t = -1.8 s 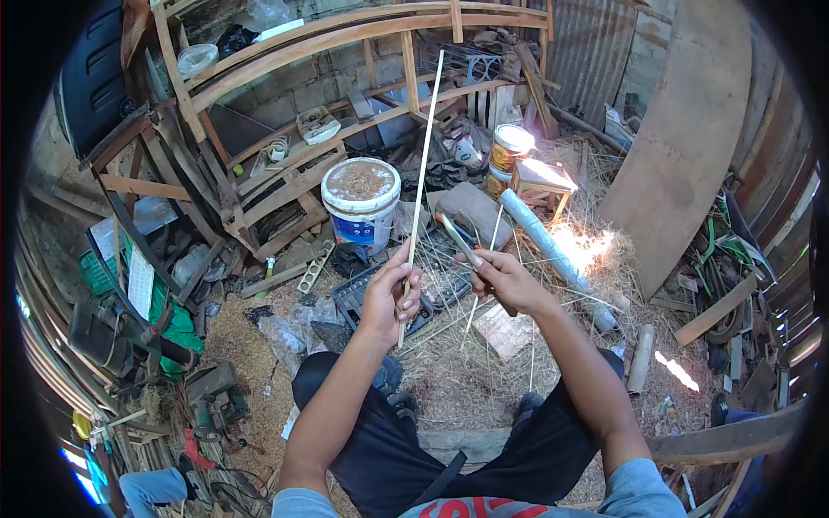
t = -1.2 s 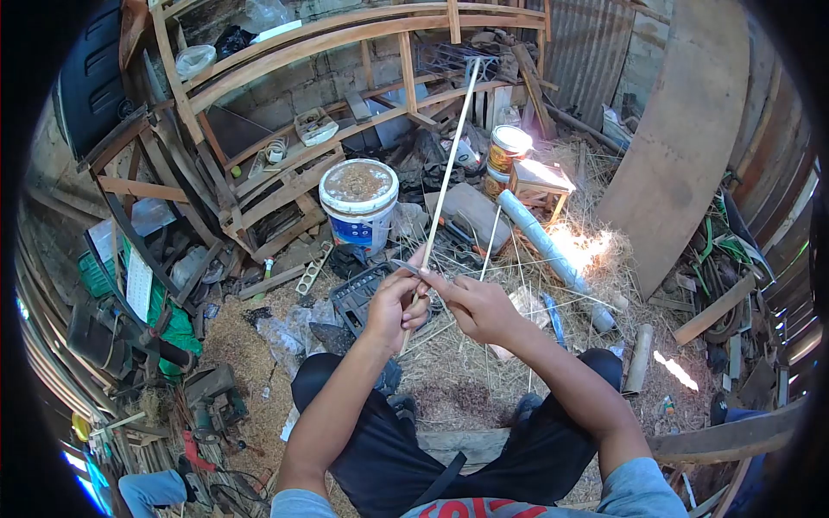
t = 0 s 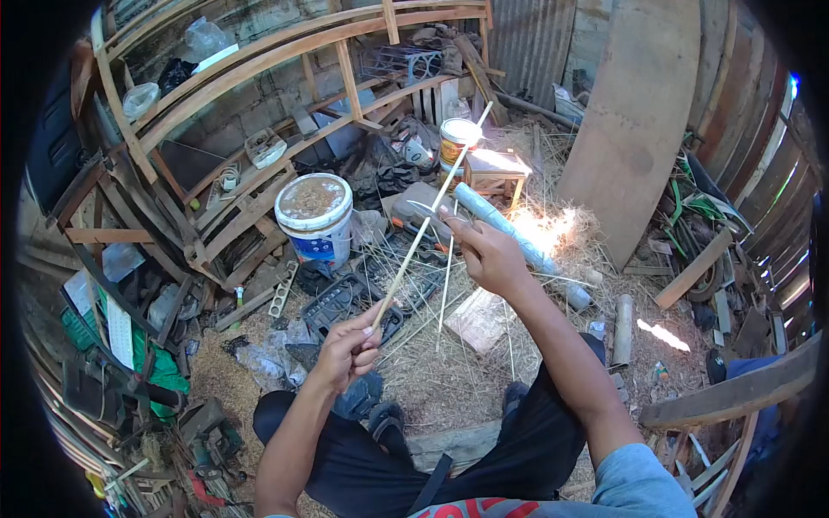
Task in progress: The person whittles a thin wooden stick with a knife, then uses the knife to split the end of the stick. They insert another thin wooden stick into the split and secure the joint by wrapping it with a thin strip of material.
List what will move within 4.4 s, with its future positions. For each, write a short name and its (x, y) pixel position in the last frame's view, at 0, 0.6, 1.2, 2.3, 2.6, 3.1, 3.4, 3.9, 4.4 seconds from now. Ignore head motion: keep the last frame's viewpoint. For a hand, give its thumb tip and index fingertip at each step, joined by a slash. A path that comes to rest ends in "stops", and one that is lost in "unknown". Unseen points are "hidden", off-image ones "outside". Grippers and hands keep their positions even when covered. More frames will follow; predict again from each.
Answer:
thin wooden stick: (426, 225) (443, 248) (369, 222) (374, 235) (383, 235) (398, 231) (428, 255) (387, 253) (393, 245)
small knife: (444, 220) (582, 180) (372, 303) (374, 306) (380, 278) (395, 253) (464, 207) (446, 241) (379, 313)
left hand: (371, 330)/(387, 302) (352, 363)/(370, 335) (355, 303)/(361, 268) (360, 309)/(366, 278) (365, 307)/(374, 278) (372, 315)/(379, 281) (388, 336)/(400, 304) (361, 329)/(373, 297) (369, 317)/(381, 295)
right hand: (464, 245)/(445, 213) (577, 190)/(581, 174) (401, 323)/(366, 296) (402, 320)/(370, 296) (407, 301)/(374, 273) (422, 276)/(392, 248) (475, 220)/(465, 193) (452, 261)/(440, 226) (409, 332)/(373, 304)

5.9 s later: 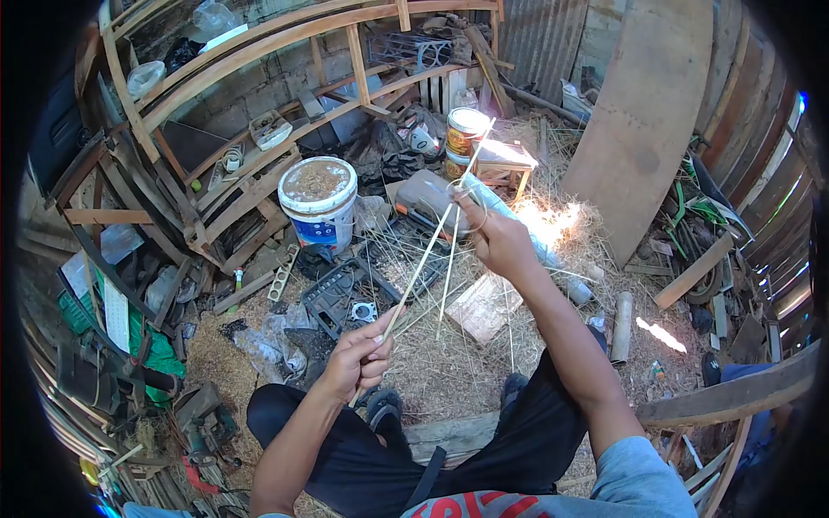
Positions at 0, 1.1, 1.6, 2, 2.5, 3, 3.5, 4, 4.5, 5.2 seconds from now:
thin wooden stick: (426, 256) (431, 174) (451, 172) (424, 187) (400, 181) (465, 211) (466, 230) (420, 203) (424, 178) (439, 203)
small knife: (468, 201) (466, 202) (422, 239) (411, 242) (395, 227) (510, 164) (534, 165) (587, 208) (406, 244) (456, 191)
left hand: (382, 338)/(398, 309) (407, 225)/(419, 195) (418, 236)/(435, 204) (401, 240)/(417, 209) (382, 240)/(388, 233) (424, 273)/(443, 246) (405, 295)/(427, 271) (379, 272)/(399, 246) (397, 243)/(410, 213) (409, 260)/(424, 231)
right hand: (474, 227)/(459, 193) (464, 216)/(461, 189) (450, 266)/(420, 225) (443, 263)/(409, 231) (421, 250)/(390, 216) (516, 182)/(508, 148) (541, 184)/(535, 155) (588, 201)/(595, 198) (427, 271)/(403, 232) (468, 220)/(453, 181)

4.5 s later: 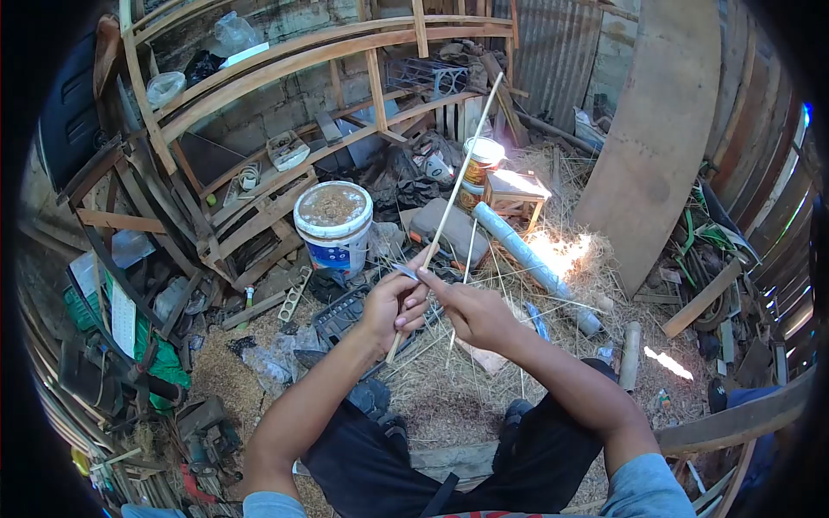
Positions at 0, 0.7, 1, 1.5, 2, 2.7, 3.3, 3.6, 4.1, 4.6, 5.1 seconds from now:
thin wooden stick: (446, 216) (459, 241) (474, 257) (484, 275) (428, 227) (458, 230) (472, 273) (414, 249) (448, 230) (466, 264) (415, 231)
small knife: (426, 281) (476, 230) (520, 204) (576, 204) (586, 247) (438, 274) (540, 202) (607, 218) (421, 294) (512, 205) (545, 216)
left hand: (417, 280)/(430, 249) (428, 297)/(443, 268) (425, 317)/(443, 291) (420, 334)/(437, 309) (395, 288)/(414, 264) (422, 295)/(441, 266) (411, 336)/(441, 311) (377, 318)/(393, 283) (410, 294)/(427, 260) (413, 331)/(437, 296) (385, 302)/(402, 270)
right hand: (445, 307)/(424, 270) (485, 257)/(473, 220) (528, 231)/(523, 194) (574, 214)/(578, 192) (585, 239)/(582, 237) (459, 298)/(439, 263) (545, 222)/(542, 188) (598, 216)/(601, 200) (444, 315)/(415, 281) (519, 231)/(513, 201) (543, 218)/(537, 203)

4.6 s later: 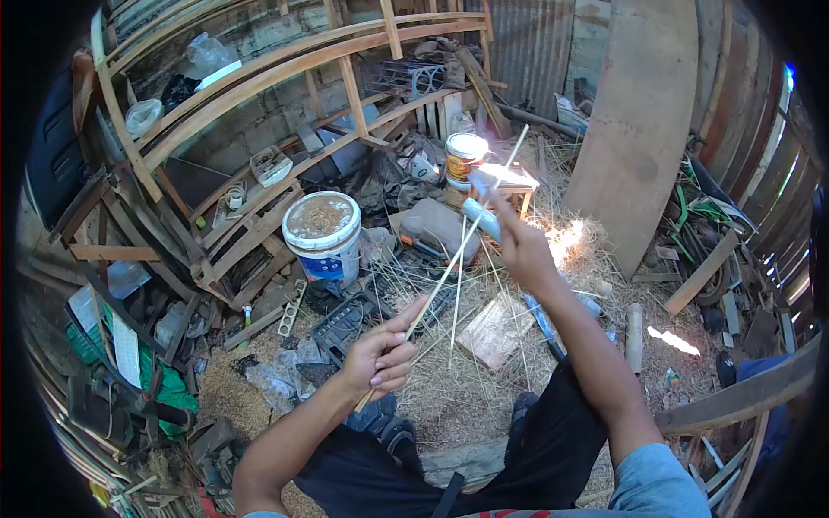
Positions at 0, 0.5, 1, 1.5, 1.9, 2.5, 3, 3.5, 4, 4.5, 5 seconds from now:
thin wooden stick: (451, 265) (397, 237) (436, 226) (462, 280) (394, 248) (408, 238) (368, 219) (304, 250) (288, 326) (364, 397) (381, 390)
small knife: (494, 201) (529, 208) (417, 290) (539, 192) (518, 221) (413, 292) (447, 281) (439, 292) (446, 287) (384, 327) (391, 343)
left hand: (403, 339)/(424, 301) (373, 312)/(387, 278) (403, 302)/(419, 277) (407, 349)/(428, 323) (370, 316)/(381, 282) (388, 304)/(402, 277) (375, 285)/(381, 273) (379, 281)/(379, 276) (367, 320)/(381, 311) (378, 327)/(391, 302) (391, 348)/(399, 313)
right hand: (504, 226)/(494, 197) (528, 210)/(521, 195) (442, 311)/(412, 283) (543, 201)/(542, 176) (513, 222)/(512, 199) (428, 317)/(414, 281) (428, 298)/(428, 292) (422, 308)/(421, 315) (432, 310)/(438, 315) (417, 346)/(384, 319) (427, 355)/(386, 339)

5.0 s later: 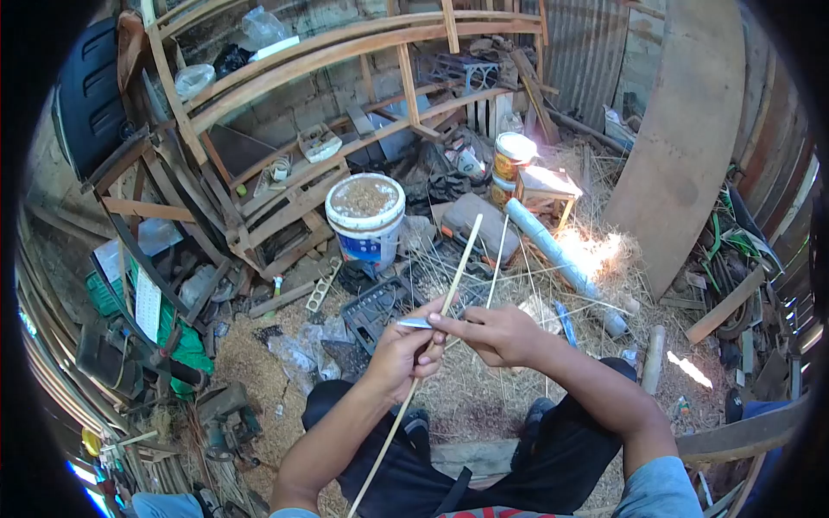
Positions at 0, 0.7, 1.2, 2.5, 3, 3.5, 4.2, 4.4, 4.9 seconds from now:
thin wooden stick: (420, 370) (421, 364) (424, 363) (439, 383) (421, 369) (429, 373) (428, 370) (435, 376) (423, 368)
small knife: (437, 325) (543, 213) (440, 322) (540, 222) (437, 324) (469, 261) (444, 312) (485, 253) (448, 312)
left hand: (436, 330)/(447, 297) (432, 320)/(446, 293) (433, 325)/(442, 293) (455, 347)/(467, 320) (428, 325)/(438, 297) (444, 335)/(454, 312) (437, 327)/(447, 315) (451, 335)/(460, 308) (432, 322)/(441, 294)
right hand: (468, 342)/(434, 320) (547, 228)/(547, 198) (472, 335)/(439, 311) (545, 231)/(543, 202) (469, 344)/(437, 315) (492, 290)/(469, 258) (477, 331)/(444, 304) (503, 280)/(487, 244) (477, 331)/(451, 302)

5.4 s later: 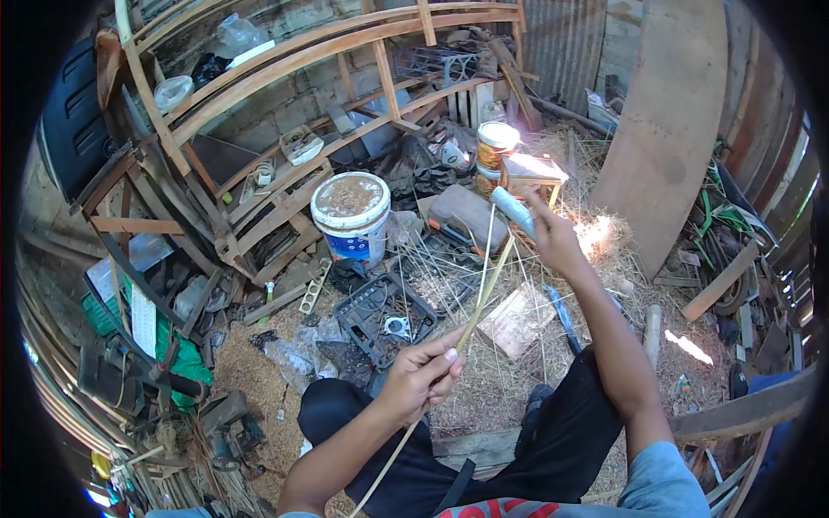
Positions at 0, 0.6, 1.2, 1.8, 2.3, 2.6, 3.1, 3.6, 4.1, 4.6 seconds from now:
thin wooden stick: (443, 378) (421, 363) (417, 353) (413, 364) (410, 363) (417, 364) (413, 366) (406, 366) (421, 371) (408, 364)
small knife: (531, 214) (443, 277) (423, 321) (522, 213) (433, 279) (520, 207) (448, 263) (430, 305) (518, 216) (427, 306)
left hand: (453, 354)/(465, 324) (426, 329)/(437, 296) (420, 323)/(430, 289) (420, 332)/(430, 291) (414, 330)/(425, 294) (423, 331)/(435, 291) (424, 327)/(432, 293) (411, 322)/(422, 292) (432, 337)/(448, 303) (412, 322)/(422, 292)
right hand: (534, 214)/(529, 184) (471, 299)/(444, 265) (452, 337)/(416, 311) (518, 220)/(515, 186) (461, 299)/(431, 265) (515, 222)/(509, 194) (469, 282)/(447, 248) (458, 323)/(427, 292) (517, 227)/(512, 195) (455, 316)/(422, 290)

